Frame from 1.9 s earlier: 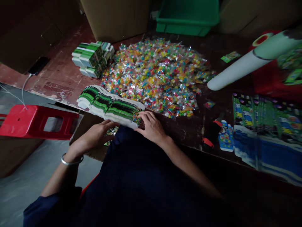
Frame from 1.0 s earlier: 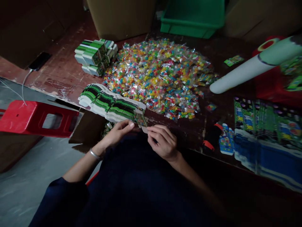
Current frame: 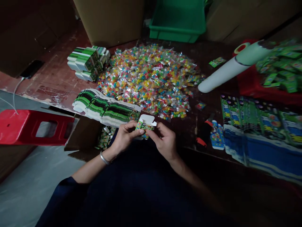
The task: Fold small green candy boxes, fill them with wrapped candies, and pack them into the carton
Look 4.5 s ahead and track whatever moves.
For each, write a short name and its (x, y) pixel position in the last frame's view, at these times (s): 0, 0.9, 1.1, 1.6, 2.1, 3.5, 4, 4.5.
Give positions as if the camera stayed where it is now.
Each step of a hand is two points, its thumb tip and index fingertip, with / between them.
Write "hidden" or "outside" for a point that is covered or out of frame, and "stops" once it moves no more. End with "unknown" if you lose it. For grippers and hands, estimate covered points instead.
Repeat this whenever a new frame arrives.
small green candy box: (144, 128) (145, 135) (145, 135) (144, 141) (140, 127) (147, 129) (148, 133) (146, 132)
left hand: (146, 130)/(143, 128) (147, 136)/(140, 123) (146, 137)/(143, 122) (147, 139)/(142, 132) (141, 135)/(140, 122) (145, 134)/(146, 128) (149, 134)/(146, 126) (146, 134)/(140, 122)
right hand: (147, 130)/(149, 126) (147, 126)/(151, 127) (147, 124)/(150, 126) (152, 132)/(151, 130) (162, 124)/(160, 120) (147, 121)/(147, 125) (151, 124)/(150, 126) (146, 122)/(149, 123)

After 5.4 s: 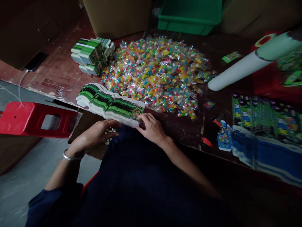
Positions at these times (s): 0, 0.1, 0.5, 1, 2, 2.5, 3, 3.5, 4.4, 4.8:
small green candy box: (137, 113) (137, 113) (141, 125) (146, 134) (150, 129) (148, 132) (146, 132) (152, 126) (155, 124) (157, 128)
left hand: (119, 134)/(122, 128) (124, 134)/(125, 131) (140, 119)/(143, 122) (150, 141)/(153, 133) (151, 130)/(146, 121) (148, 133)/(144, 118) (147, 130)/(139, 124) (148, 131)/(149, 123) (152, 131)/(148, 127) (153, 131)/(150, 118)
right hand: (136, 126)/(136, 121) (139, 125)/(138, 124) (147, 140)/(144, 141) (148, 140)/(155, 133) (154, 121)/(156, 121) (149, 120)/(153, 122) (152, 128)/(155, 117) (186, 117)/(186, 112) (155, 117)/(158, 120) (158, 122)/(155, 121)

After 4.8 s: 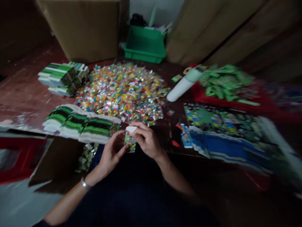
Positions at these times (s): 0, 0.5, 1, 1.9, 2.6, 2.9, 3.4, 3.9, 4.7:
small green candy box: (115, 129) (115, 129) (115, 129) (114, 130) (119, 147) (122, 145) (125, 139) (125, 145) (123, 147)
left hand: (130, 144)/(125, 132) (130, 148)/(122, 135) (128, 145)/(127, 130) (98, 151)/(100, 147) (121, 153)/(125, 139) (125, 150)/(127, 145) (125, 142)/(118, 128) (128, 147)/(119, 136) (125, 147)/(122, 136)
right hand: (131, 135)/(130, 134) (125, 140)/(130, 134) (129, 132)/(133, 133) (116, 142)/(115, 136) (122, 156)/(121, 136) (125, 149)/(130, 142) (128, 136)/(129, 129) (129, 135)/(131, 133) (123, 149)/(124, 138)

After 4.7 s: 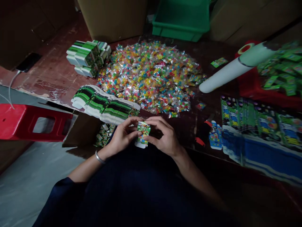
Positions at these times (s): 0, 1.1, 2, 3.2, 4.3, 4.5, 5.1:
small green candy box: (143, 134) (152, 129) (148, 132) hidden hidden hidden hidden
small green candy box: (133, 113) (133, 113) (133, 113) (133, 116) (141, 129) (143, 124) (145, 131)
wrapped candy packet: (173, 115) (161, 119) hidden hidden hidden hidden hidden
left hand: (144, 134)/(142, 122) (150, 137)/(148, 129) (151, 133)/(144, 124) (109, 134)/(112, 126) (143, 135)/(144, 130) (143, 126)/(141, 125) (147, 134)/(143, 125)
right hand: (143, 135)/(144, 125) (168, 118)/(166, 119) (152, 125)/(152, 123) (130, 129)/(131, 121) (142, 136)/(148, 128) (143, 128)/(147, 128) (148, 124)/(149, 126)

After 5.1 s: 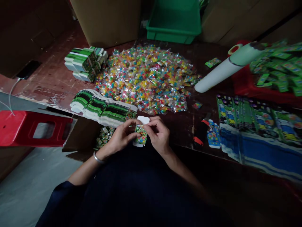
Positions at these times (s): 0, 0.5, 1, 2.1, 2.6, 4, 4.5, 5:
small green candy box: (141, 132) (140, 131) (138, 136) (146, 125) (145, 129) hidden hidden hidden
left hand: (143, 135)/(140, 126) (141, 133)/(134, 122) (140, 132)/(137, 125) (146, 131)/(144, 126) (147, 132)/(143, 122) (106, 138)/(111, 130) (118, 138)/(116, 139) (127, 123)/(127, 129)
right hand: (145, 125)/(146, 127) (141, 123)/(145, 124) (146, 126)/(145, 124) (153, 113)/(152, 116) (148, 123)/(147, 123) (129, 130)/(129, 123) (129, 131)/(129, 123) (140, 131)/(136, 132)

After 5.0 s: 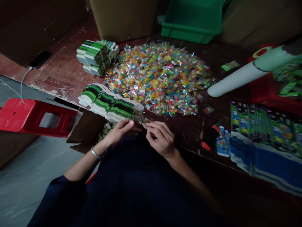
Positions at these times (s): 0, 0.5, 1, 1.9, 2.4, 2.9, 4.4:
small green candy box: (140, 119) (146, 134) (150, 124) (151, 134) (148, 133) (148, 138) (155, 132)
left hand: (136, 121)/(135, 127) (149, 142)/(153, 132) (151, 126)/(147, 124) (152, 132)/(145, 122) (148, 133)/(149, 120) (147, 133)/(140, 127) (157, 138)/(150, 123)
right hand: (148, 130)/(143, 131) (145, 140)/(148, 127) (152, 126)/(153, 131) (154, 125)/(157, 123) (152, 123)/(154, 126) (168, 115)/(173, 113) (159, 124)/(161, 123)

